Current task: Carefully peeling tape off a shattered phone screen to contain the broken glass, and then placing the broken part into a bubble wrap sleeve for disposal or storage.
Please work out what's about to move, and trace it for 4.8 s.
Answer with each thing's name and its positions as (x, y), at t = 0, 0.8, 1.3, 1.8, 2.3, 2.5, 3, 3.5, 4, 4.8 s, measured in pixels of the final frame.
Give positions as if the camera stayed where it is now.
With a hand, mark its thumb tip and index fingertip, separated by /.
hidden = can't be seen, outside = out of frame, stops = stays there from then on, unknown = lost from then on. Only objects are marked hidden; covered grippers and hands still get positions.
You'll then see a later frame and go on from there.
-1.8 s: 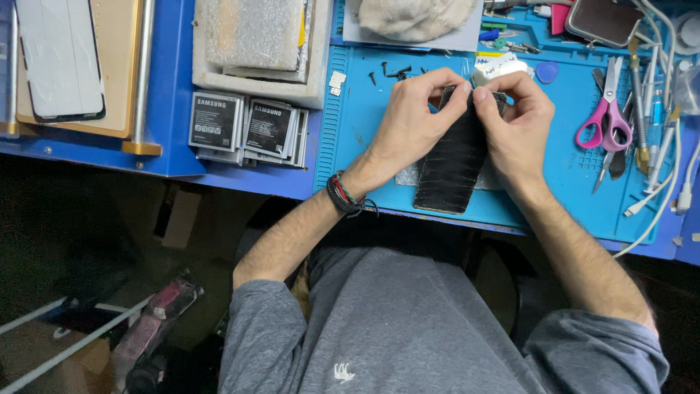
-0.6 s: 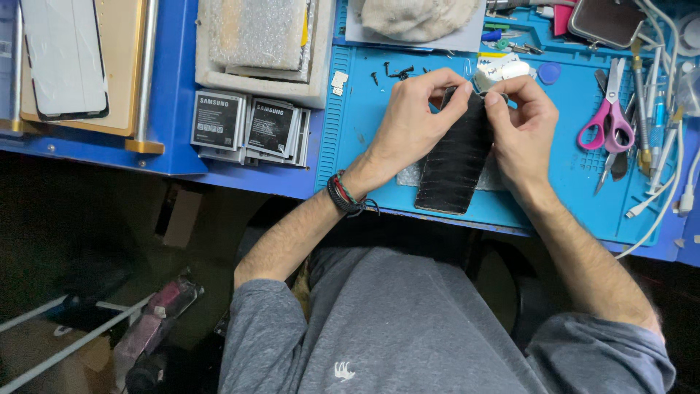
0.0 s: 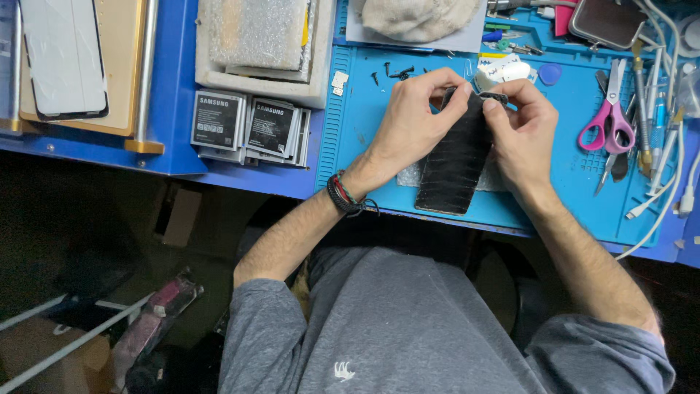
left hand: (470, 88)/(469, 101) (467, 85)/(468, 102) (465, 88)/(468, 102) (467, 86)/(468, 101) (464, 84)/(467, 102) (464, 84)/(477, 94) stops
right hand: (490, 99)/(491, 99) (502, 100)/(495, 100) (502, 109)/(495, 105) (499, 93)/(498, 107) (508, 93)/(500, 112) (504, 94)/(501, 110) (504, 97)/(497, 96) (492, 98)/(504, 96) (493, 79)/(486, 88) (495, 92)/(490, 121)

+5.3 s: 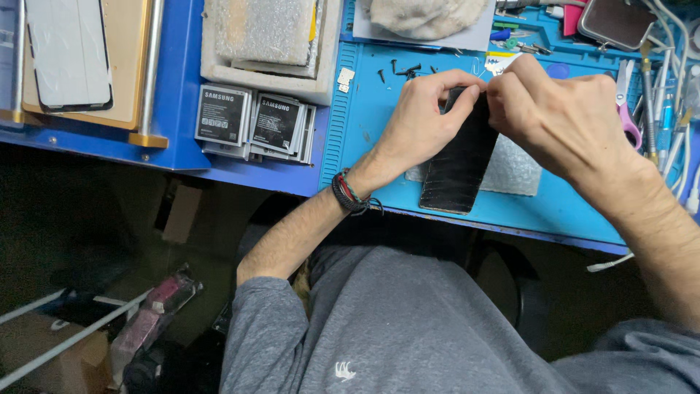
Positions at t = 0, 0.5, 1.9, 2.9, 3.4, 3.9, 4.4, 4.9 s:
left hand: (476, 89)/(488, 91) (479, 87)/(491, 92) (490, 103)/(491, 92) (483, 95)/(482, 97) (479, 81)/(481, 85) (485, 78)/(481, 77) (475, 83)/(474, 88) (479, 75)/(475, 83)
right hand: (498, 83)/(510, 97) (504, 95)/(506, 89) (503, 92)/(505, 90) (531, 63)/(514, 61) (500, 108)/(505, 83) (490, 111)/(495, 83) stops

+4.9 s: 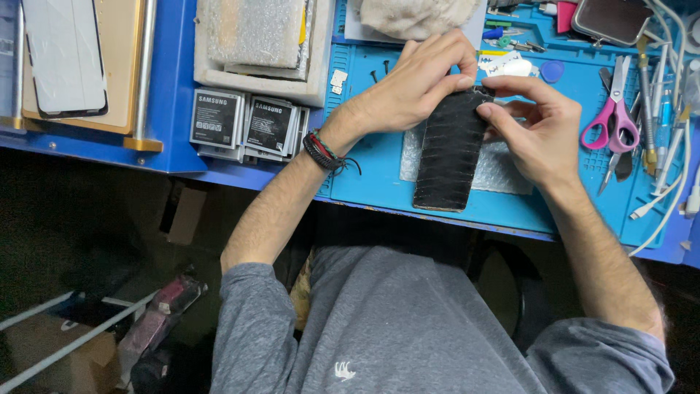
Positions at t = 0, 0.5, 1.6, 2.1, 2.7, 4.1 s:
left hand: (467, 75)/(464, 83) (467, 72)/(463, 83) (480, 76)/(475, 74) (480, 81)/(476, 68) (484, 102)/(475, 82) (469, 82)/(467, 83)
right hand: (479, 107)/(488, 84) (494, 95)/(489, 85) (479, 84)/(486, 86) (482, 80)/(489, 85) (483, 78)/(491, 82) (465, 115)/(484, 78)

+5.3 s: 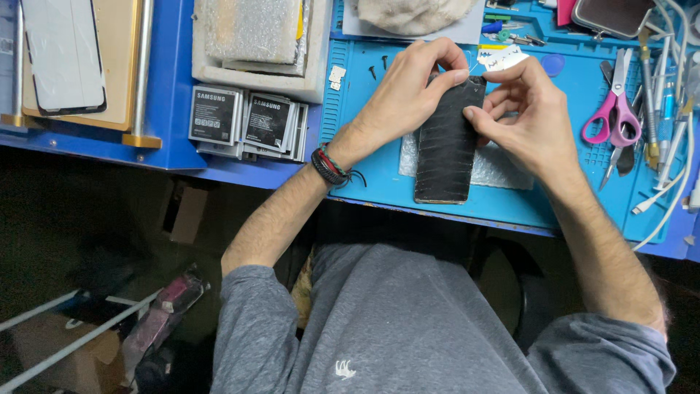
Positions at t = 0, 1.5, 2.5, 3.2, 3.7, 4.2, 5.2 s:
shattered black phone screen: (448, 139) (450, 138) (463, 138) (453, 141) (444, 140) stops
left hand: (465, 72)/(462, 75) (471, 77)/(464, 78) (489, 134)/(469, 55) (469, 178)/(477, 101) (480, 167)/(471, 109) stops
right hand: (467, 114)/(490, 81) (469, 79)/(476, 74) (508, 88)/(518, 97) (508, 135)/(512, 141) (508, 143)/(511, 148) (510, 147)/(513, 152) (517, 147)/(518, 155)

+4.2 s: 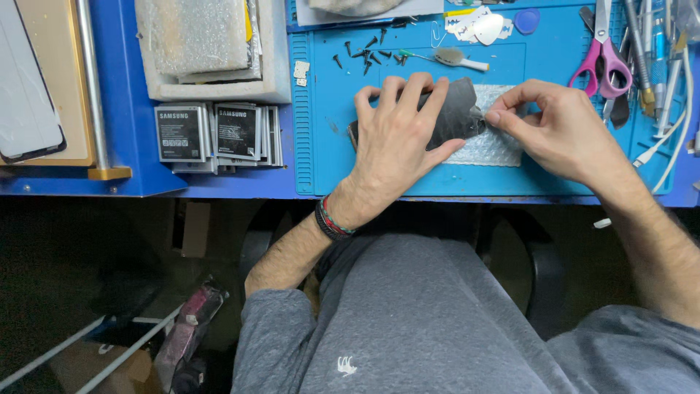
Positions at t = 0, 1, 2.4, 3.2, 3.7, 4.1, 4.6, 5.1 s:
shattered black phone screen: (421, 118) (419, 119) (419, 120) (419, 120) (418, 119) (418, 120) (425, 115) (431, 90)
left hand: (461, 141)/(440, 82) (460, 141)/(439, 81) (460, 143)/(439, 82) (461, 142)/(440, 82) (463, 151)/(445, 72) (459, 145)/(445, 86) (465, 138)/(454, 60) (472, 114)/(414, 40)
right hand: (490, 115)/(495, 120) (497, 114)/(501, 121) (471, 123)/(477, 103) (499, 103)/(512, 101) (520, 77)/(527, 65) (568, 70)/(546, 69) (502, 104)/(495, 92) (481, 83)/(487, 64)

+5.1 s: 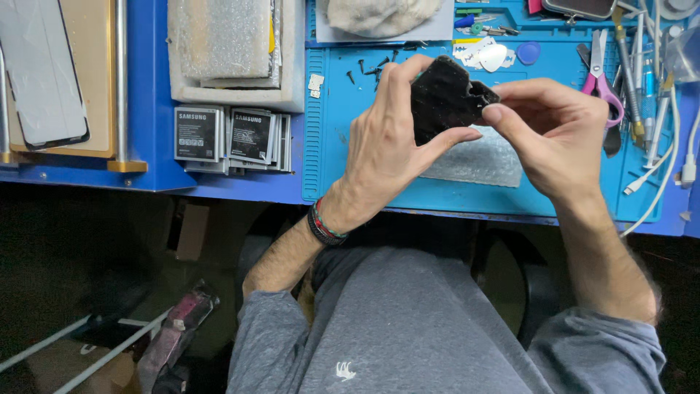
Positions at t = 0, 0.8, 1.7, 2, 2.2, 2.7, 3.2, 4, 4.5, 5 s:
shattered black phone screen: (440, 109) (428, 127) (423, 119) (425, 121) (423, 118) (424, 150) (420, 153) (418, 157) stops
left hand: (477, 134)/(427, 64) (439, 102)/(433, 77) (432, 89)/(419, 68) (434, 89)/(426, 81) (430, 82)/(422, 79) (432, 106)/(438, 101) (429, 109)/(439, 103) (427, 113)/(438, 105) stops
right hand: (486, 106)/(492, 90) (458, 69)/(457, 74) (452, 74)/(444, 74) (453, 63)/(450, 74) (449, 68)/(447, 68) (472, 91)/(473, 87) (457, 82)/(449, 94) (467, 88)/(465, 118) (462, 101)/(460, 94) (461, 101)/(455, 104)

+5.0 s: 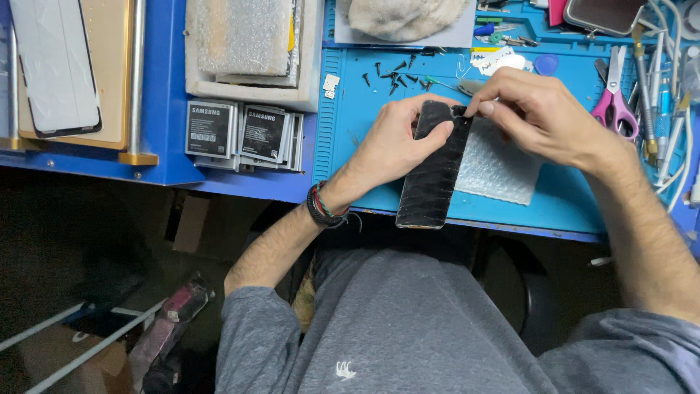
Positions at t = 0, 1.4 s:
left hand: (448, 124)/(461, 113) (452, 128)/(455, 128)
right hand: (481, 110)/(473, 112) (480, 116)/(490, 97)

